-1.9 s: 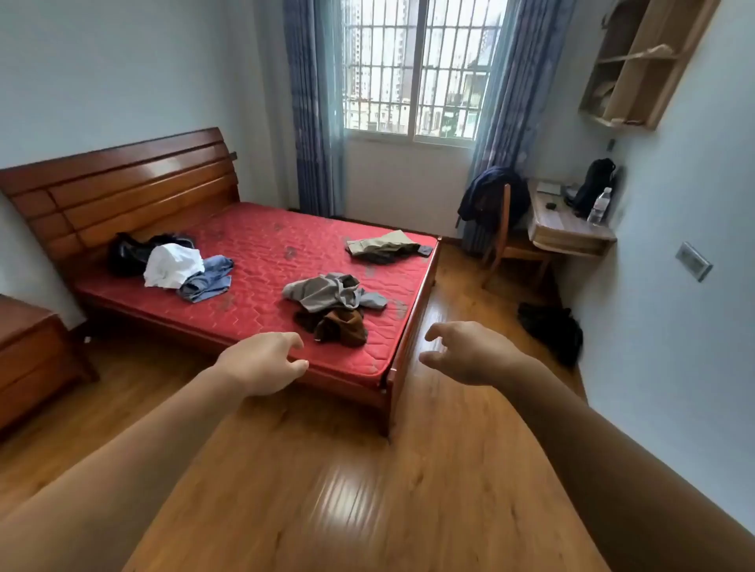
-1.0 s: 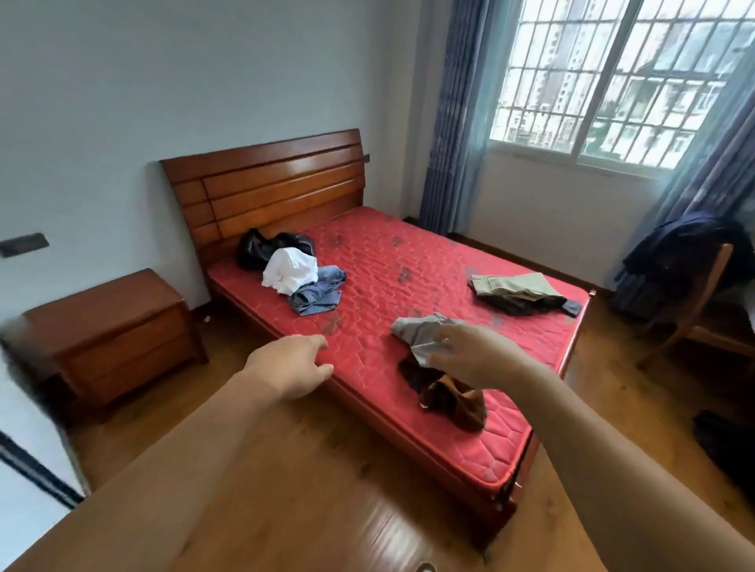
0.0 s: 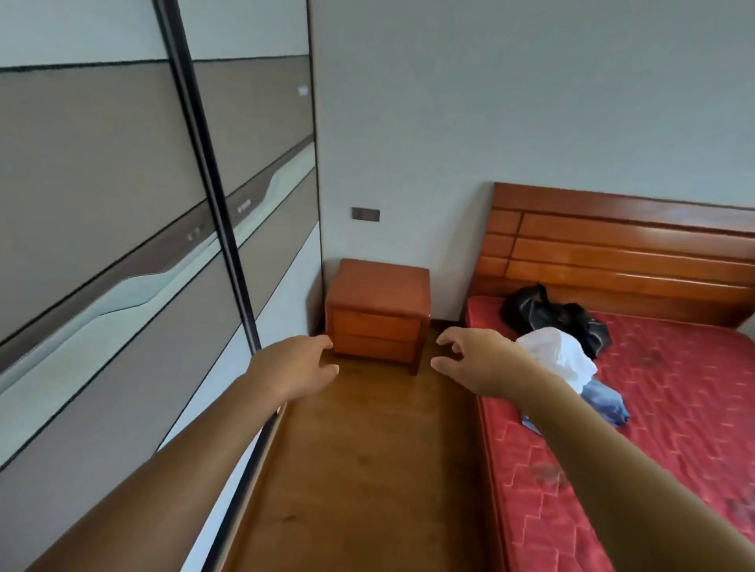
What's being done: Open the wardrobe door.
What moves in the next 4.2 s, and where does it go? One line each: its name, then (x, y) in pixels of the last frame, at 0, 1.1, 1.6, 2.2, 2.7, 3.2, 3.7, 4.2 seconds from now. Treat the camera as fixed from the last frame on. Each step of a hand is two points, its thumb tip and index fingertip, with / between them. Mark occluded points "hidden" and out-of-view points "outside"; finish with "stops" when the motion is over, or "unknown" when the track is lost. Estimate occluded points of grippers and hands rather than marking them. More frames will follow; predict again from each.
white and taupe sliding wardrobe door: (100, 230) (100, 230) (100, 230) outside (24, 168) (113, 143) (186, 123) (190, 128)
left hand: (340, 360)/(335, 336) (92, 366)/(48, 370) outside outside outside outside (82, 248)/outside (160, 206)/(88, 161)
right hand: (430, 356)/(436, 336) (160, 296)/(146, 289) outside outside outside (69, 208)/outside (132, 171)/(107, 108) (211, 179)/(221, 181)

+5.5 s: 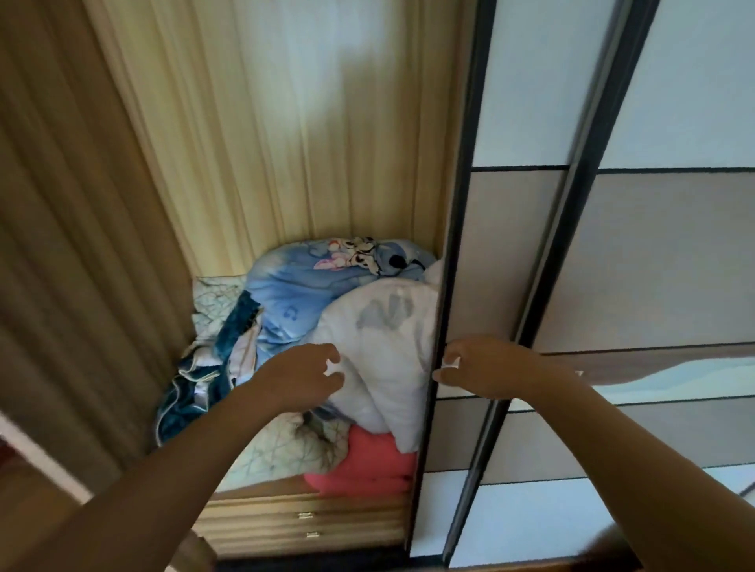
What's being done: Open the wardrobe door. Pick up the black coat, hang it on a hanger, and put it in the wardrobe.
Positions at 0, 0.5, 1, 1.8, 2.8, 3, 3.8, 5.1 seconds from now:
left hand: (344, 374)/(341, 359) outside unknown
right hand: (430, 373)/(445, 364) (94, 493)/(134, 468) outside unknown

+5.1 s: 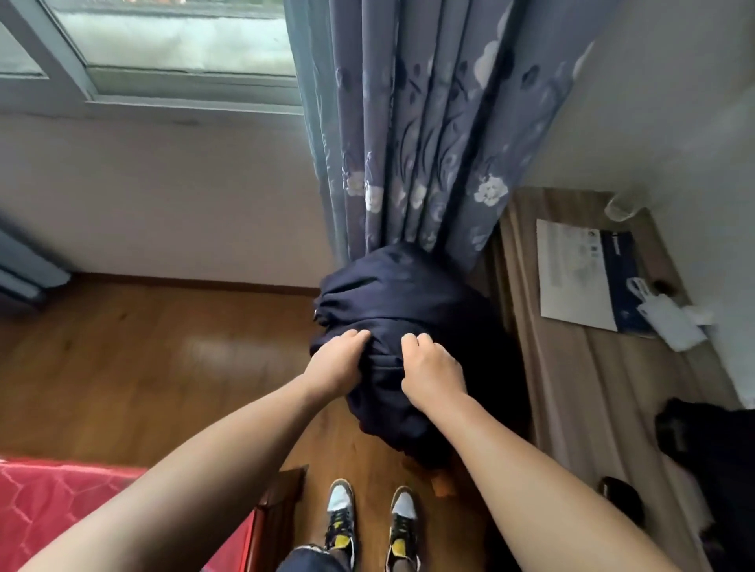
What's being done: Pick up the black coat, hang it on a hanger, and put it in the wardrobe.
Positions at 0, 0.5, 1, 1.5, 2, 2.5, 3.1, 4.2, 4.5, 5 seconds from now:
black coat: (407, 336) (369, 343) (304, 314) (98, 435) outside hidden hidden hidden hidden hidden
left hand: (356, 362)/(360, 349) (315, 274)/(329, 267) (62, 206)/(99, 202) outside unknown
right hand: (419, 368)/(410, 351) (360, 279)/(402, 276) (276, 217)/(275, 226) outside unknown

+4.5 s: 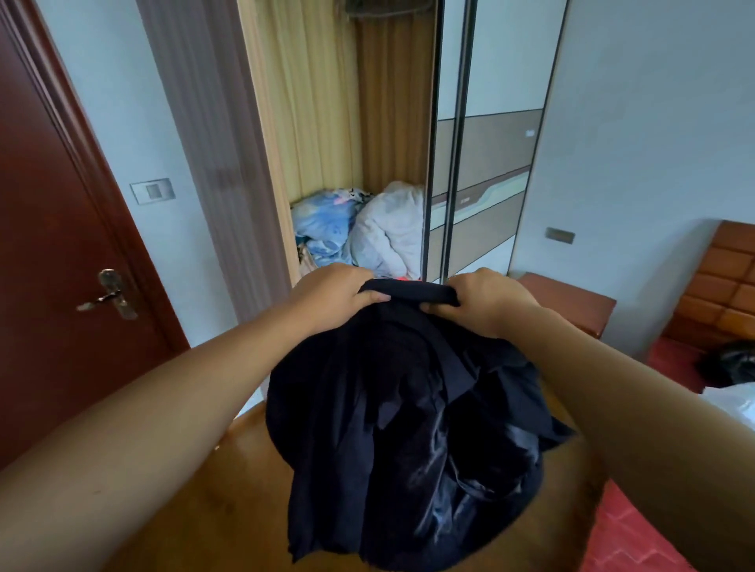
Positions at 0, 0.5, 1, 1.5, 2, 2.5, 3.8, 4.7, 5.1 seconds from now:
black coat: (407, 419) (412, 263) (374, 208) (338, 175) (309, 147) (301, 216) (317, 190) (322, 204) (323, 202)
left hand: (389, 296)/(365, 300) (382, 187)/(364, 192) (354, 151)/(337, 157) (317, 130)/(301, 134) (278, 98)/(262, 100) (263, 205)/(254, 203) (259, 140)/(266, 139) (282, 170)/(279, 166) (298, 176)/(285, 164)
right hand: (421, 307)/(453, 307) (403, 194)/(424, 196) (370, 151)/(385, 154) (332, 128)/(343, 129) (290, 96)/(297, 96) (293, 185)/(287, 175) (310, 165)/(297, 149) (311, 156)/(311, 161) (307, 154)/(306, 151)

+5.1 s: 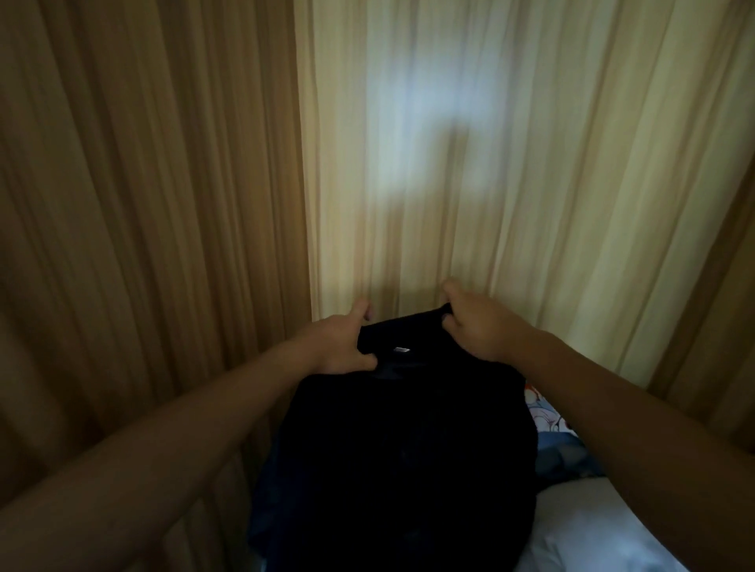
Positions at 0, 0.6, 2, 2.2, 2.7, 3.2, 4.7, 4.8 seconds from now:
black coat: (401, 454) (403, 460) (395, 351) (397, 351) (450, 215) (492, 178) (561, 348) (561, 348)
left hand: (381, 362)/(372, 323) (347, 315)/(363, 301) (320, 245)/(328, 227) (293, 242)/(336, 235) (303, 123)/(336, 110) (329, 107)/(344, 96) (433, 251)/(432, 235) (437, 201)/(437, 185)
right hand: (439, 317)/(443, 309) (470, 353)/(441, 314) (510, 238)/(489, 190) (528, 229)/(502, 190) (573, 148)/(539, 111) (631, 65)/(599, 67) (554, 228)/(553, 210) (565, 175)/(565, 157)

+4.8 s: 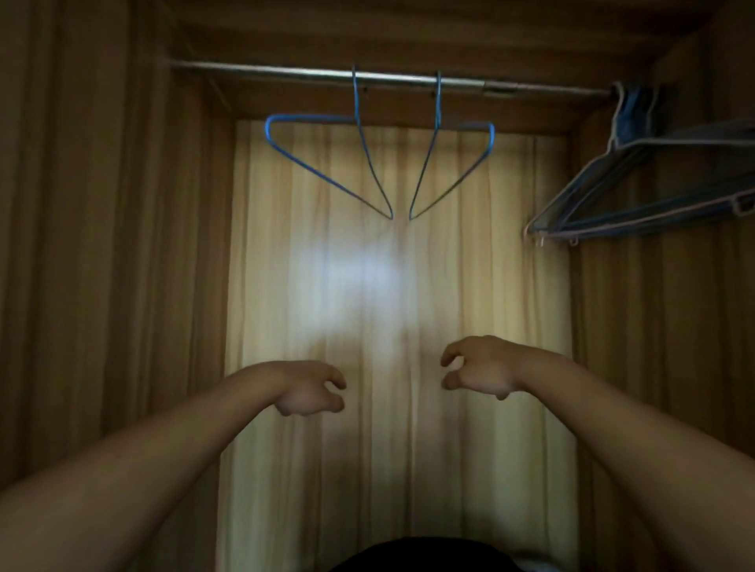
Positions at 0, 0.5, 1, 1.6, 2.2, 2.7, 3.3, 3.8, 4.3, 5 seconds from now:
black coat: (425, 558) (425, 558) (425, 558) (425, 558) (425, 558) (425, 558) outside outside outside outside
blue wire hanger: (448, 156) (448, 156) (453, 141) (534, 100) (492, 401) (404, 462) (390, 570) (357, 546) outside outside
left hand: (345, 402)/(346, 383) (344, 290)/(345, 275) (357, 307)/(361, 291) (384, 314)/(387, 299) (447, 419)/(440, 433) (368, 407)/(374, 424) (395, 497)/(388, 521) (363, 473)/(358, 496) (393, 496)/(391, 527) (416, 531)/(414, 549)
right hand: (439, 380)/(439, 361) (438, 210)/(476, 204) (506, 80)/(496, 89) outside/(602, 45) (504, 230)/(496, 269) (505, 387)/(489, 431) outside (513, 505)/(517, 486) (489, 529)/(478, 513) (422, 560)/(447, 542)

